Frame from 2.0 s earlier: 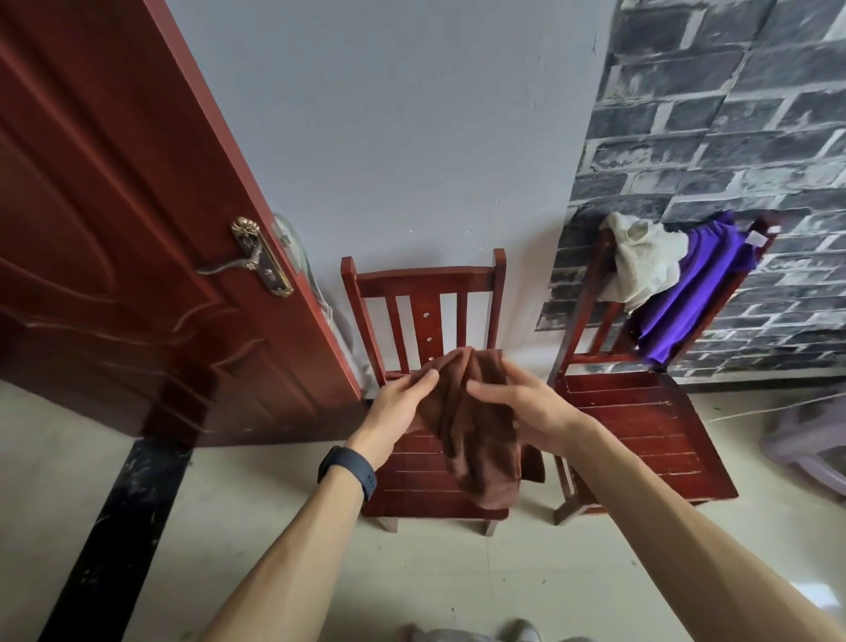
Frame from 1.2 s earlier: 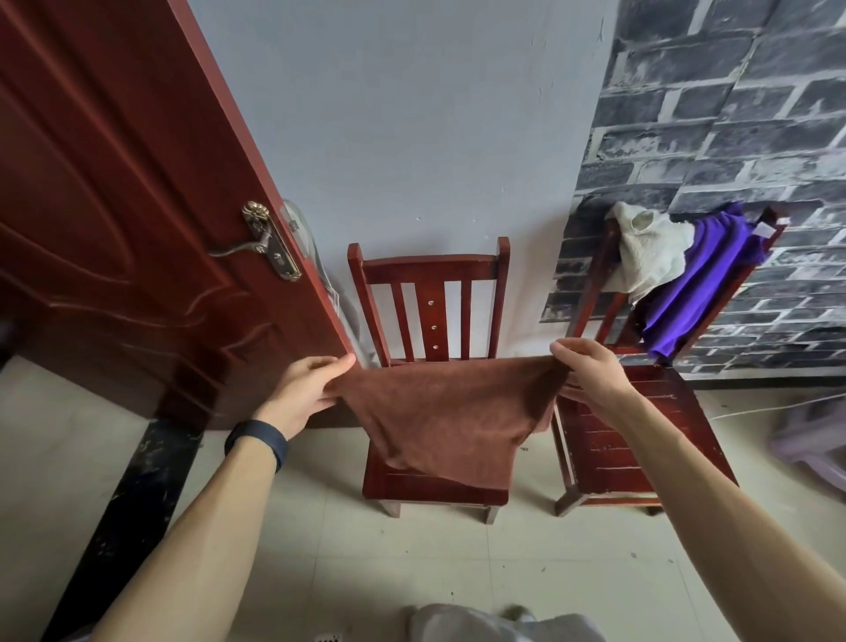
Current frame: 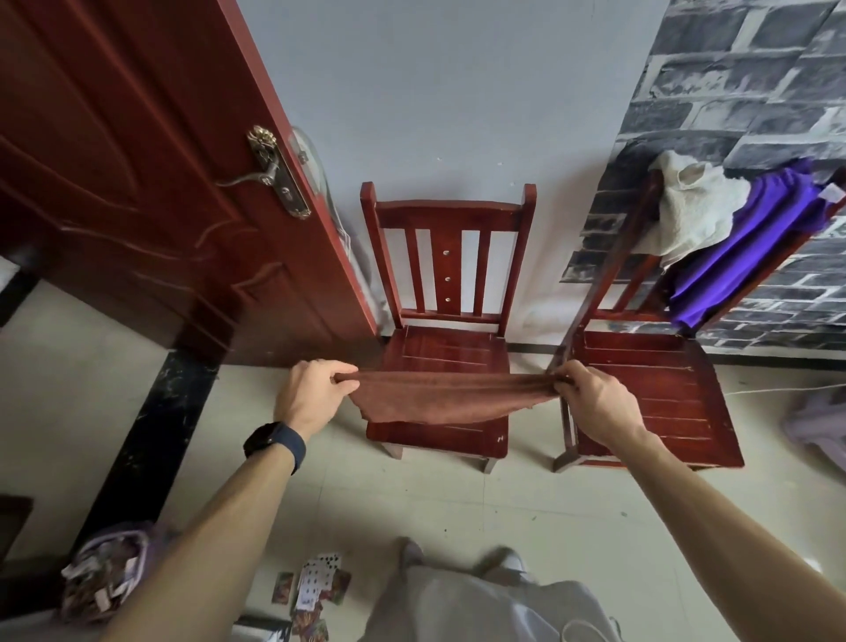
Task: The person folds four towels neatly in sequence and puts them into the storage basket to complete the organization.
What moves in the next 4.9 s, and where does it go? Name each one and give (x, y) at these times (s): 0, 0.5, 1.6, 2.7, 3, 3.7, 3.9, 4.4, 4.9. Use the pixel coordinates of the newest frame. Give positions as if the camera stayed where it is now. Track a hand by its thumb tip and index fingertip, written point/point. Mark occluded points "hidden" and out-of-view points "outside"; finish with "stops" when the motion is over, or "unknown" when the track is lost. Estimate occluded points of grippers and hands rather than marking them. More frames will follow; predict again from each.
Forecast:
brown towel: (449, 396) (437, 425) (441, 381) (442, 376) (445, 377) (445, 379) (444, 378) (443, 378) (445, 358)
left hand: (357, 383)/(356, 370) (359, 377)/(350, 378) (385, 390)/(380, 385) (382, 413)/(381, 417) (385, 422)/(383, 423) (389, 429)/(388, 437) (386, 429)/(388, 429) (369, 374)/(380, 366) (367, 320)/(364, 318)
right hand: (560, 381)/(559, 376) (531, 379)/(533, 383) (493, 399)/(508, 403) (501, 422)/(500, 421) (505, 432)/(505, 433) (497, 434)/(502, 438) (495, 430)/(500, 435) (522, 377)/(530, 383) (538, 357)/(542, 342)

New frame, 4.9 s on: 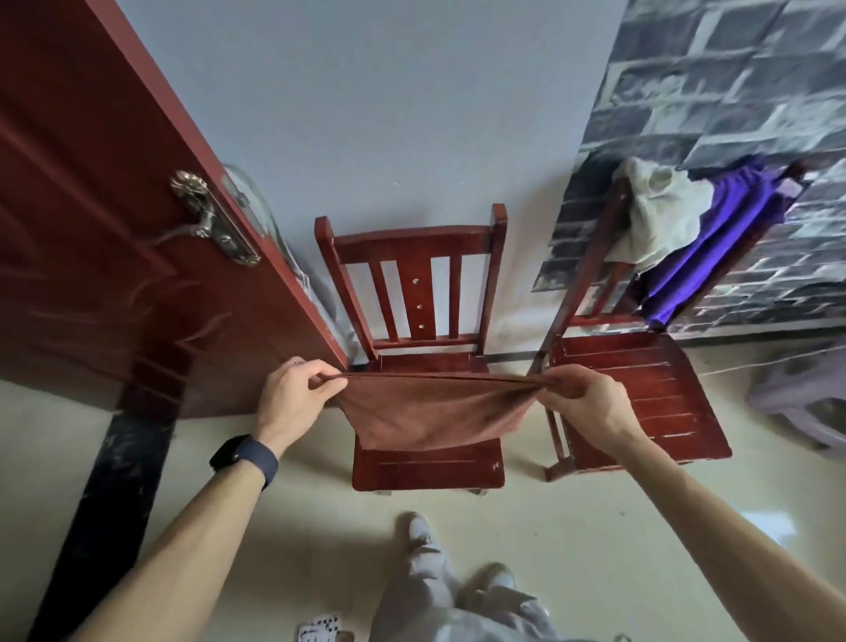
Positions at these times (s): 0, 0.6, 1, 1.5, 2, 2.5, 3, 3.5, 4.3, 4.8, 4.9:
brown towel: (436, 409) (440, 383) (442, 417) (418, 389) (414, 349) (425, 436) (425, 429) stops
left hand: (342, 381)/(339, 378) (312, 353)/(316, 342) (332, 389)/(335, 379) (320, 370)/(321, 363) (326, 372)/(328, 365) (360, 478)/(362, 474) (370, 406)/(367, 407) (369, 399)/(366, 401) (399, 402)/(399, 397) (401, 396)/(399, 396) (398, 392)/(398, 394)
right hand: (539, 398)/(541, 380) (568, 341)/(564, 340) (561, 377)/(560, 373) (510, 350)/(515, 353) (502, 356)/(502, 357) (505, 484)/(506, 484) (477, 396)/(481, 399) (483, 390)/(485, 394) (449, 398)/(447, 392) stops

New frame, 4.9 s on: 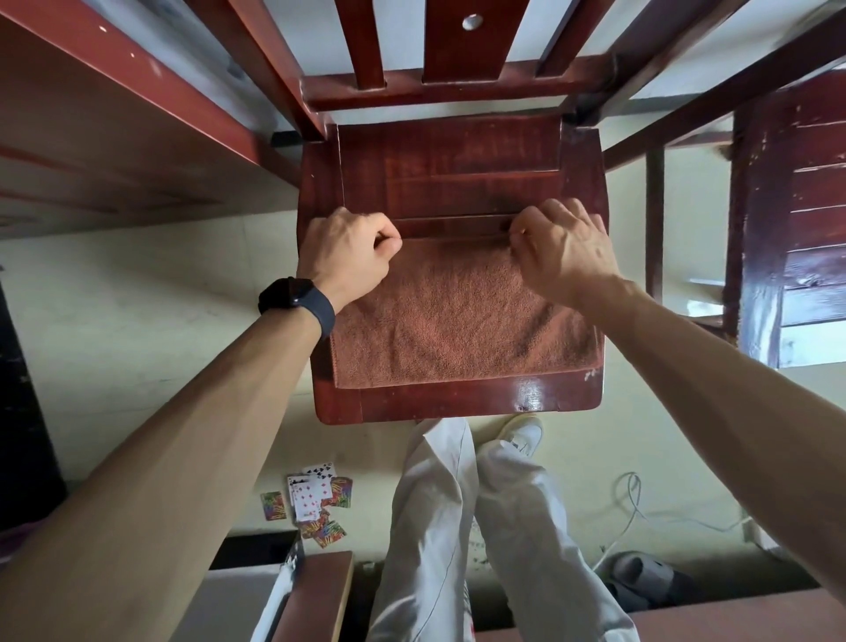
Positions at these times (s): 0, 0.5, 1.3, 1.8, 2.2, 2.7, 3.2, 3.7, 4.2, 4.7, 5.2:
brown towel: (463, 311) (457, 307) (482, 269) (464, 267) (478, 311) (498, 386) (487, 327) (483, 319) (470, 316) (479, 318) (491, 324)
left hand: (395, 234)/(393, 234) (404, 265)/(398, 229) (443, 198)/(448, 140) (441, 393)/(426, 398) (442, 439)/(439, 461) (441, 524)/(449, 483) (421, 268)/(414, 276) (421, 259)/(398, 258) (447, 315)/(412, 262) (419, 303)/(391, 293) (435, 310)/(424, 299)
right hand: (520, 234)/(521, 230) (516, 240)/(520, 213) (559, 328)/(601, 294) (542, 367)/(551, 363) (554, 414)/(563, 410) (586, 502)/(573, 460) (557, 258)/(556, 264) (547, 248)/(556, 258) (503, 291)/(526, 244) (534, 311)/(557, 304) (542, 328)/(550, 316)

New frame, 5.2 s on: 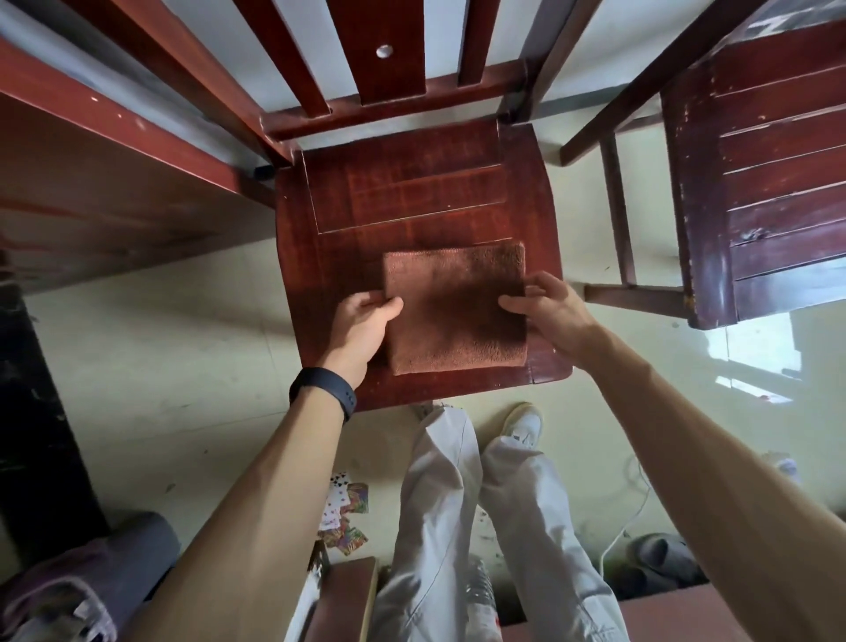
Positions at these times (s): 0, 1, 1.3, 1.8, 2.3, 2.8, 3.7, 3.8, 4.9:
brown towel: (456, 307) hidden hidden hidden hidden hidden outside outside outside

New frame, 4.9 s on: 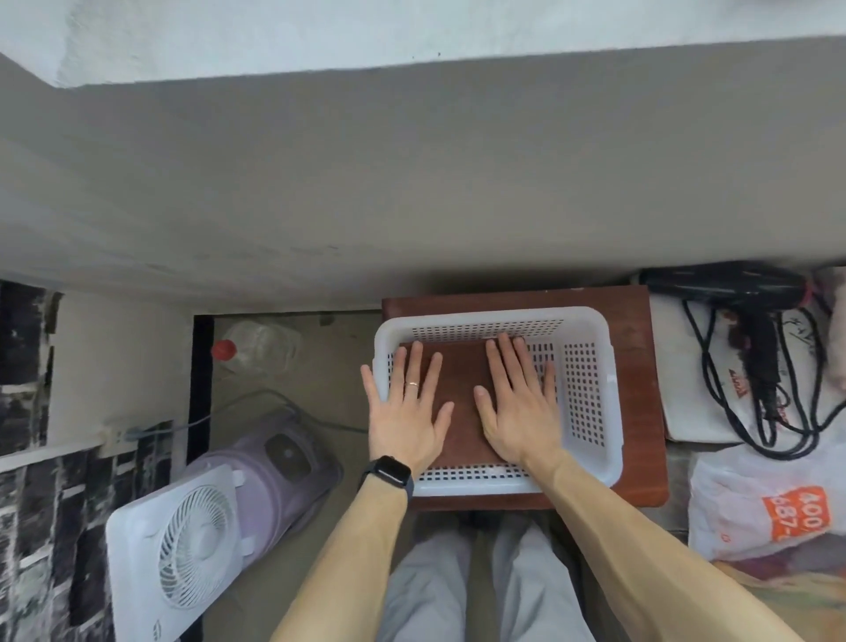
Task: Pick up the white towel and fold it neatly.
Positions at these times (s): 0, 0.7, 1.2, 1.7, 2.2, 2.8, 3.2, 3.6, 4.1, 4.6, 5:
left hand: (446, 404)/(430, 359) (449, 403)/(436, 354) outside outside unknown
right hand: (482, 386)/(496, 343) (482, 389)/(496, 346) outside/(265, 608) outside unknown

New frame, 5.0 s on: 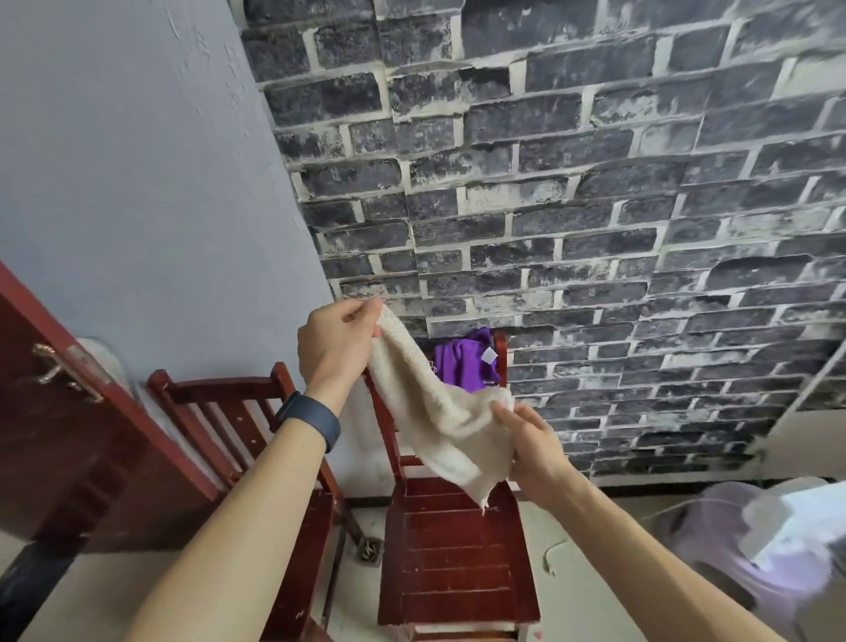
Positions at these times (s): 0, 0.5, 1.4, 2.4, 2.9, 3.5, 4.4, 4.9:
white towel: (442, 413) (442, 442) (434, 474) (449, 543) (451, 539) (454, 544) (452, 545) (454, 558)
left hand: (372, 294)/(377, 326) (336, 373)/(340, 386) (340, 477)/(346, 482) (397, 507)/(396, 519) (407, 511)/(394, 501) (401, 612)/(398, 636) (403, 614)/(398, 620) (399, 625)/(392, 626)
right hand: (490, 406)/(487, 413) (532, 380)/(539, 374) (526, 437)/(517, 435) (506, 496)/(508, 501) (501, 515)/(514, 494) (510, 596)/(520, 607) (511, 602)/(517, 605) (521, 616)/(525, 622)

